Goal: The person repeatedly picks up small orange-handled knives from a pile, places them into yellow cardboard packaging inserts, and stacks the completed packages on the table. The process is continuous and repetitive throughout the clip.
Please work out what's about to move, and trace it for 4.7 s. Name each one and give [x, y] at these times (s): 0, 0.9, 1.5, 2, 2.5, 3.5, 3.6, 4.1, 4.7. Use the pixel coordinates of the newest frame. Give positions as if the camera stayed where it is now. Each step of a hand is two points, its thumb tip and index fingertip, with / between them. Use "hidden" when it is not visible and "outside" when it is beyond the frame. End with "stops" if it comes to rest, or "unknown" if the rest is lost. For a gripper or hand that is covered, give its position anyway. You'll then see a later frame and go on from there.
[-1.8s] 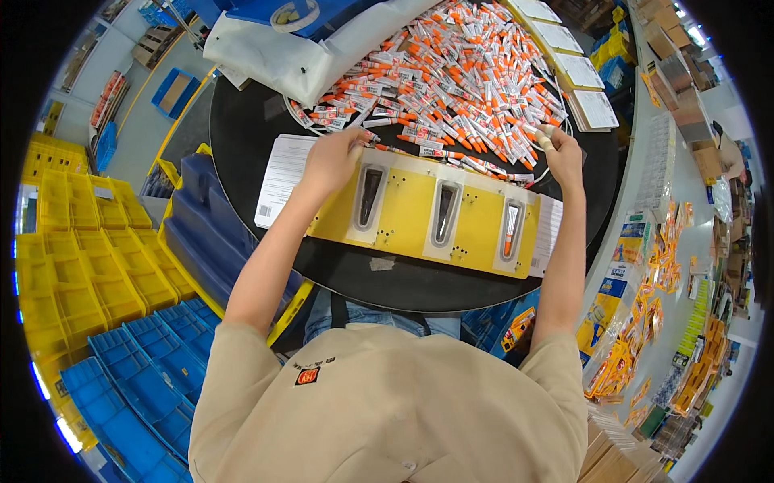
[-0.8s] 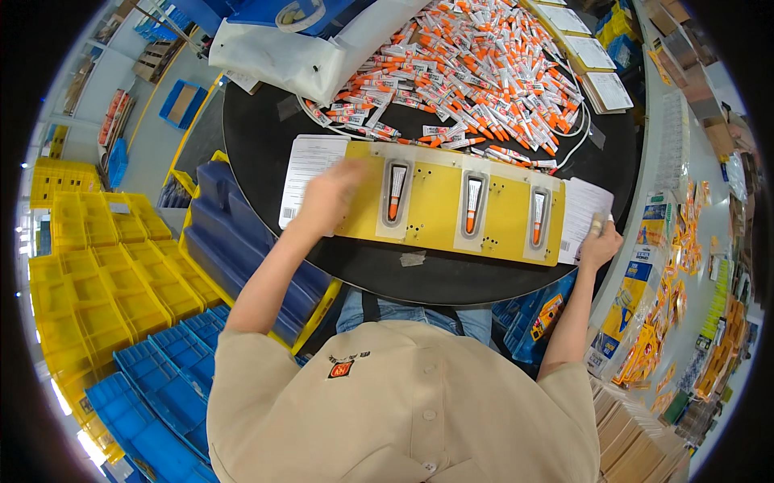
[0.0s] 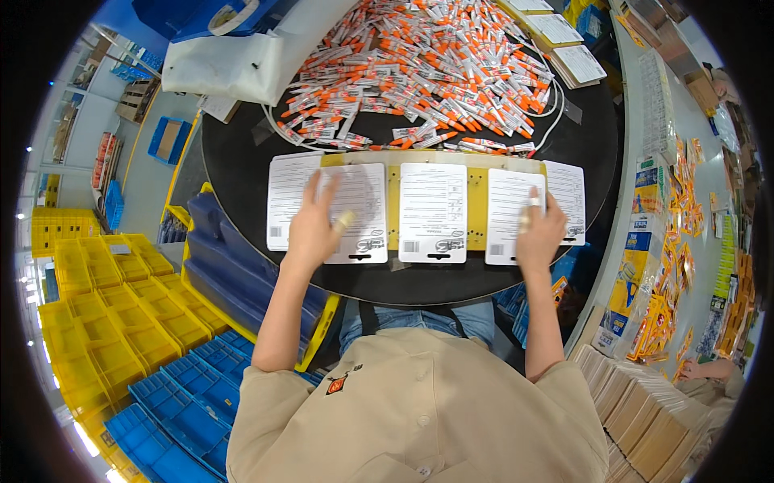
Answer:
yellow three-slot jig: [433, 205] [331, 187] [235, 106] hidden hidden hidden hidden hidden hidden
yellow three-slot jig: [539, 14] [571, 66] [508, 186] [438, 200] stops
yellow three-slot jig: hidden hidden outside [536, 14] stops
orange-capped white tube: hidden hidden hidden hidden hidden [526, 108] [527, 109] [522, 205] [522, 205]
printed backing card: [353, 214] [257, 153] hidden hidden hidden hidden hidden hidden hidden
printed backing card: [433, 213] [302, 184] hidden hidden hidden hidden hidden hidden hidden
printed backing card: [514, 217] [357, 212] hidden hidden hidden hidden hidden hidden hidden
printed backing card: hidden [582, 97] [453, 211] [368, 209] [361, 192] hidden hidden hidden hidden
printed backing card: hidden [572, 57] [519, 189] [447, 209] [412, 194] hidden hidden hidden hidden
printed backing card: hidden [560, 27] [568, 173] [516, 210] [368, 253] hidden hidden hidden hidden
left hand: [349, 218]/[337, 176] [384, 246]/[391, 215] [371, 262]/[367, 256] [278, 215]/[275, 216] [334, 209]/[331, 203] [515, 205]/[493, 190] [512, 206]/[493, 193] [458, 192]/[427, 181] [387, 183]/[359, 173]
right hand: [524, 208]/[532, 186] [502, 279]/[492, 287] [576, 233]/[565, 235] [526, 249]/[544, 225] [388, 264]/[372, 260] [524, 123]/[535, 127] [526, 119]/[535, 119] [545, 204]/[529, 191] [498, 128]/[496, 121]

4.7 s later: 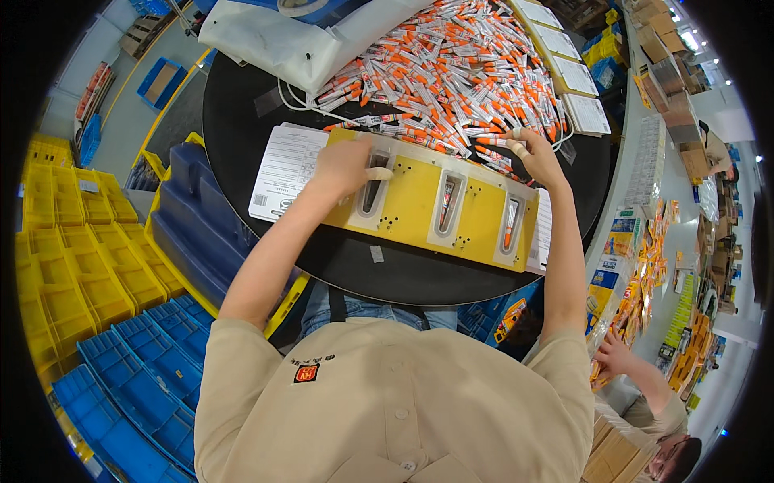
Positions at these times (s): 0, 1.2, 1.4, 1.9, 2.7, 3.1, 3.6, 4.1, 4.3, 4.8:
yellow three-slot jig: hidden hidden hidden hidden hidden hidden [548, 36] [559, 49] stops
yellow three-slot jig: [432, 200] [432, 200] [432, 200] [432, 200] [388, 197] [281, 120] hidden hidden hidden hidden
yellow three-slot jig: [554, 48] [554, 48] [554, 48] [554, 48] [569, 76] [569, 149] [456, 200] [433, 196] stops
orange-capped white tube: [498, 142] [447, 205] [447, 205] hidden hidden hidden hidden hidden hidden hidden
printed backing card: [285, 173] [285, 173] [288, 174] [351, 192] [303, 165] [259, 62] hidden hidden hidden hidden
printed backing card: hidden [557, 230] [502, 222] [421, 214] [379, 196] [265, 97] hidden hidden hidden hidden
printed backing card: hidden hidden [535, 221] [495, 224] [433, 231] [278, 152] hidden hidden hidden hidden
printed backing card: hidden hidden hidden hidden hidden [558, 180] [389, 201] [360, 187] [360, 187] hidden
printed backing card: hidden hidden hidden hidden hidden [580, 149] [461, 208] [436, 206] [458, 189] hidden
printed backing card: hidden hidden hidden hidden hidden [596, 125] [524, 216] [513, 214] [430, 206] hidden
clear plastic blister: hidden hidden hidden hidden hidden hidden hidden hidden [273, 216] [519, 229]
left hand: [386, 174]/[361, 157] [337, 190]/[344, 170] [281, 169]/[260, 157] [327, 180]/[317, 144] [390, 217]/[400, 186] [411, 226]/[413, 231] [305, 206]/[306, 210] [260, 163]/[262, 159] [260, 161]/[271, 171] [510, 242]/[514, 229]
right hand: [503, 148]/[503, 141] [573, 226]/[583, 225] [547, 221]/[552, 214] [504, 219]/[520, 198] [557, 258]/[544, 264] [507, 286]/[493, 284] [519, 274]/[511, 279] [499, 250]/[511, 226] [437, 241]/[430, 218] [624, 225]/[617, 222]

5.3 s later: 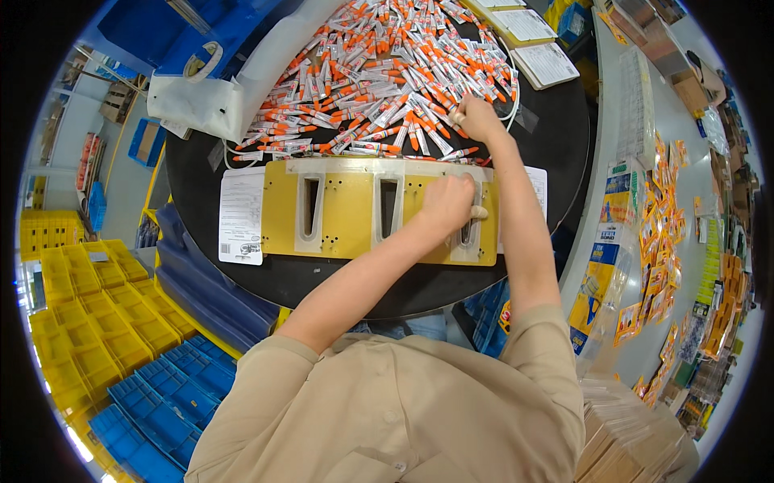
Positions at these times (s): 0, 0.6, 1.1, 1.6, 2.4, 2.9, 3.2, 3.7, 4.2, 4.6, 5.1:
orange-capped white tube: [457, 114] [465, 214] [464, 216] [464, 216] [464, 216] [464, 216] [464, 216] [464, 216] [464, 216] [464, 216] hidden
orange-capped white tube: hidden hidden [413, 178] [391, 209] [391, 209] [391, 209] [391, 209] [391, 209] [391, 209] hidden hidden
orange-capped white tube: hidden hidden hidden hidden [430, 125] [424, 190] [364, 167] [324, 204] hidden hidden hidden
printed backing card: [242, 215] [242, 215] [242, 215] [242, 215] [242, 215] [242, 215] [242, 215] [247, 216] [294, 221] [297, 214] [282, 211]
printed backing card: hidden hidden hidden hidden hidden hidden hidden hidden [537, 205] [363, 222] [357, 221]
printed backing card: hidden hidden hidden hidden hidden hidden hidden hidden [544, 197] [400, 208] [433, 231]
stack of clear plastic blisters: hidden hidden hidden hidden [212, 287] [315, 204] [310, 185] [294, 195] [277, 205] [308, 197] [320, 208]
left hand: [482, 213]/[458, 195] [408, 198]/[402, 187] [222, 249]/[211, 236] [232, 261]/[217, 257] [203, 284]/[200, 292] [325, 194]/[305, 176] [321, 182]/[297, 167] [239, 210]/[218, 201] [292, 214]/[272, 177] [305, 219]/[306, 171] [362, 251]/[369, 203]
right hand: [449, 117]/[460, 113] [470, 179]/[467, 165] [427, 174]/[423, 165] [410, 137]/[428, 137] [426, 131]/[432, 131] [412, 188]/[413, 178] [353, 157]/[356, 138] [472, 162]/[494, 145] [555, 207]/[567, 203] [420, 206]/[441, 186] [536, 200]/[555, 189]

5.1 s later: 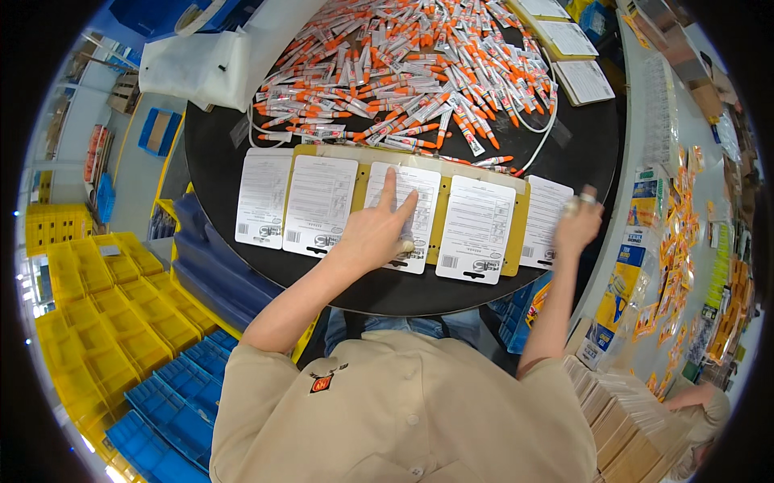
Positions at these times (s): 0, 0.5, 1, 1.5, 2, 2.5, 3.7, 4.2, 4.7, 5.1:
yellow three-slot jig: [549, 19] [564, 64] [523, 187] [408, 216] stops
yellow three-slot jig: hidden hidden outside [535, 7] stops
yellow three-slot jig: [406, 210] [291, 197] [214, 139] hidden hidden hidden hidden hidden hidden hidden
orange-capped white tube: hidden hidden hidden hidden hidden hidden [496, 131] [473, 154] [422, 215] [424, 214]
printed backing card: hidden hidden [467, 229] [319, 234] [319, 234] hidden hidden hidden hidden hidden
printed backing card: hidden hidden [535, 181] [426, 216] [430, 194] hidden hidden hidden hidden hidden
printed backing card: hidden hidden [579, 157] [498, 219] [388, 217] hidden hidden hidden hidden hidden
printed backing card: [319, 205] [236, 161] hidden hidden hidden hidden hidden hidden hidden hidden
printed backing card: [399, 217] [292, 181] hidden hidden hidden hidden hidden hidden hidden hidden
printed backing card: [476, 229] [331, 225] hidden hidden hidden hidden hidden hidden hidden hidden
stack of clear plastic blisters: [365, 204] [393, 224] [380, 288] [230, 220] [235, 249] [479, 229] [419, 194] [350, 188] [353, 165] [356, 146]
left hand: [404, 248]/[412, 199] [416, 228]/[406, 198] [389, 278]/[380, 264] [217, 197]/[221, 189] [222, 240]/[234, 214] [486, 237]/[482, 208] [436, 200]/[399, 180] [369, 195]/[343, 176] [372, 136]/[374, 122] [353, 165]/[342, 152]
right hand: [568, 201]/[586, 190] [500, 284]/[499, 281] [573, 221]/[588, 226] [504, 275]/[527, 269] [403, 261]/[398, 240] [653, 224]/[648, 221] [492, 122]/[498, 123] [472, 160]/[469, 150] [433, 217]/[433, 197] [564, 207]/[588, 200]

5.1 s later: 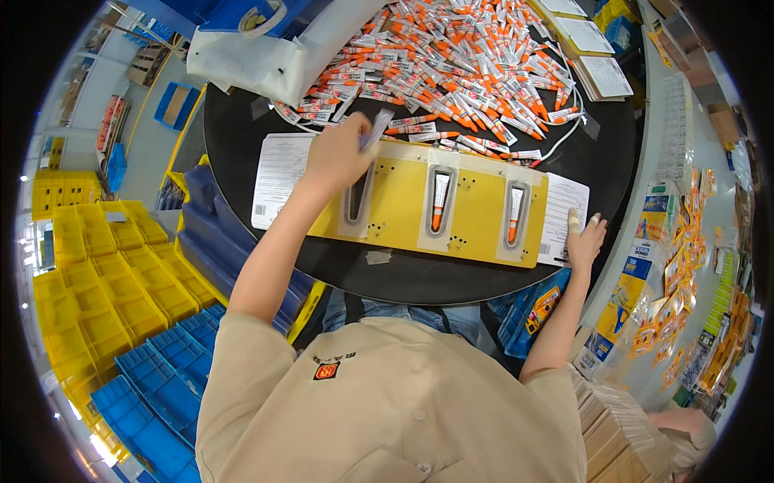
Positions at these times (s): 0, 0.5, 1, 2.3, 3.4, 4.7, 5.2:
yellow three-slot jig: [428, 203] [428, 203] [428, 203] [274, 145] hidden hidden hidden
yellow three-slot jig: [568, 19] [568, 19] [568, 19] [591, 119] [438, 196] stops
orange-capped white tube: [375, 130] [366, 183] hidden hidden hidden hidden hidden
orange-capped white tube: hidden hidden hidden hidden hidden [550, 81] [528, 213]
printed backing card: [281, 179] [286, 181] [328, 193] [233, 94] hidden hidden hidden
printed backing card: [562, 220] [568, 223] [412, 213] [254, 123] hidden hidden hidden
printed backing card: hidden [596, 211] [461, 203] [281, 171] hidden hidden hidden
stack of clear plastic blisters: [377, 128] [336, 160] [297, 193] [375, 219] [253, 220] [514, 190] [455, 189]
left hand: [373, 147]/[363, 133] [291, 173]/[256, 162] [304, 196]/[288, 179] [382, 225]/[384, 203] [240, 190]/[251, 193] [527, 199]/[503, 171] [470, 197]/[443, 172]
right hand: [576, 212]/[600, 208] [603, 229]/[611, 225] [490, 201]/[510, 177] [477, 296]/[464, 293] [481, 251]/[480, 223] [535, 77]/[551, 72] [514, 141]/[519, 135]

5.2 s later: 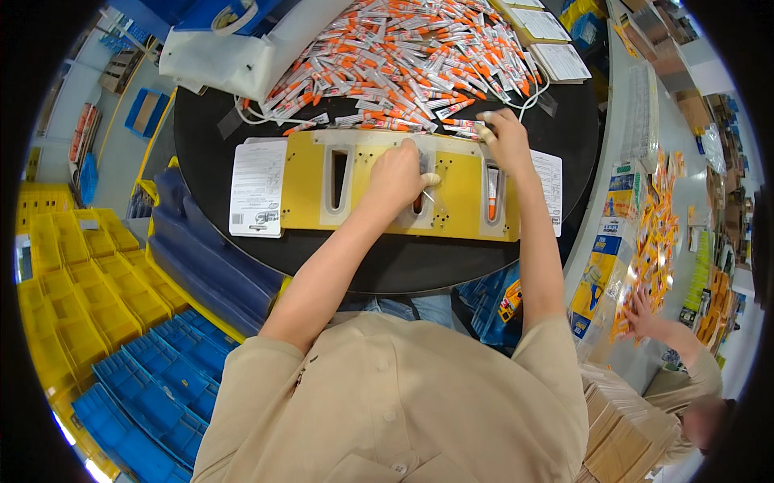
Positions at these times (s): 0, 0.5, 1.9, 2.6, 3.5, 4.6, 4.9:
round black turntable: [387, 130] [387, 130] [387, 130] [387, 130] [386, 124] [372, 129] [354, 127]
yellow three-slot jig: hidden hidden hidden hidden hidden [515, 2] outside
yellow three-slot jig: [404, 184] [404, 184] [404, 184] [404, 184] [316, 176] hidden hidden
yellow three-slot jig: [527, 14] [527, 14] [527, 14] [527, 14] [545, 43] [407, 177] [404, 176]
orange-capped white tube: [469, 127] [443, 160] hidden hidden hidden hidden hidden
printed backing card: hidden hidden [420, 196] [402, 195] [308, 174] hidden hidden
printed backing card: hidden hidden [443, 190] [475, 204] [373, 209] hidden hidden
printed backing card: [258, 187] [258, 187] [258, 187] [251, 176] [249, 153] hidden hidden
stack of clear plastic blisters: [418, 175] [373, 176] hidden hidden hidden hidden hidden
left hand: [434, 182]/[406, 160] [383, 169]/[375, 152] [329, 199]/[342, 193] [231, 168]/[219, 162] [262, 147]/[279, 108] [306, 231]/[324, 184] [301, 221]/[324, 194]
right hand: [476, 128]/[481, 122] [451, 161]/[438, 145] [471, 174]/[483, 170] [488, 198]/[498, 174] [522, 245]/[517, 250] [482, 254]/[509, 252] [481, 218]/[480, 194]

